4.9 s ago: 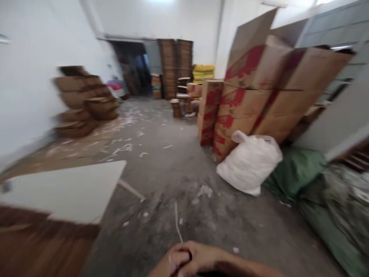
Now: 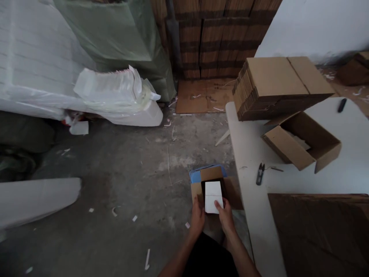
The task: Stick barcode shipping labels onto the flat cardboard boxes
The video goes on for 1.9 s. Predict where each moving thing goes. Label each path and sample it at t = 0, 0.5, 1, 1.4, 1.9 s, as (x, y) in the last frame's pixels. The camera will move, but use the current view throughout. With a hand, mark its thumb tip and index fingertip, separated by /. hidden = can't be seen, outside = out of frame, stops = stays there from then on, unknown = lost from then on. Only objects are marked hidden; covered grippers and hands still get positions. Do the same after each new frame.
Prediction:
stack of shipping labels on backing strip: (213, 197) (210, 211) (208, 247) (202, 233) (211, 230)
right hand: (215, 199)/(218, 198) (221, 214)/(223, 201) (225, 178)/(222, 179) (218, 221)/(221, 223) (231, 225)/(228, 219)

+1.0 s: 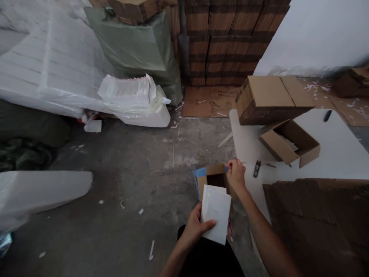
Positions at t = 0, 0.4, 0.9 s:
stack of shipping labels on backing strip: (215, 213) (210, 205) (218, 202)
left hand: (215, 222)/(211, 205) (213, 214)/(204, 199) (213, 200)/(209, 194)
right hand: (228, 168)/(226, 169) (223, 197)/(224, 201) (233, 196)/(230, 196)

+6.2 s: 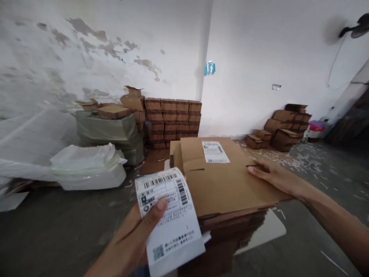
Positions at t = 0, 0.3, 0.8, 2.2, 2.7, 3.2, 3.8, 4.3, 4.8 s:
stack of shipping labels on backing strip: (168, 219) (193, 201) (199, 201) (167, 182) (223, 197) (133, 177) (187, 212) (209, 193) (200, 183)
flat cardboard box: (228, 174) (246, 156) (285, 234) (285, 234) hidden hidden hidden hidden hidden
flat cardboard box: hidden (203, 151) (203, 151) hidden (281, 241) (281, 241) (281, 241) hidden hidden
flat cardboard box: hidden hidden hidden (221, 176) (221, 176) (221, 176) (236, 176) (277, 232) (277, 232)
barcode shipping label: (215, 152) (245, 129) (276, 220) (276, 220) hidden hidden hidden hidden hidden
barcode shipping label: hidden hidden hidden hidden (252, 196) hidden (229, 160) (283, 224) (283, 224)
left hand: (167, 201)/(166, 186) (200, 181)/(195, 172) (214, 196)/(208, 182) (178, 169)/(175, 161) (228, 206)/(233, 192) (130, 163)/(138, 158) (191, 186)/(195, 181) (221, 189)/(224, 178) (163, 159)/(177, 157)
right hand: (251, 168)/(248, 162) (285, 153)/(277, 144) (279, 174)/(276, 171) unknown

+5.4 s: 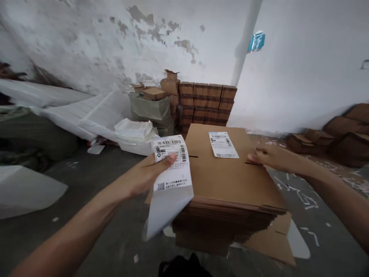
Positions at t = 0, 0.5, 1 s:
stack of shipping labels on backing strip: (171, 169) (183, 151) (217, 159)
flat cardboard box: (228, 168) (243, 185) (317, 272)
barcode shipping label: (223, 144) (237, 163) (300, 244)
left hand: (180, 156)/(184, 156) (195, 148)/(195, 138) (202, 143)/(218, 146)

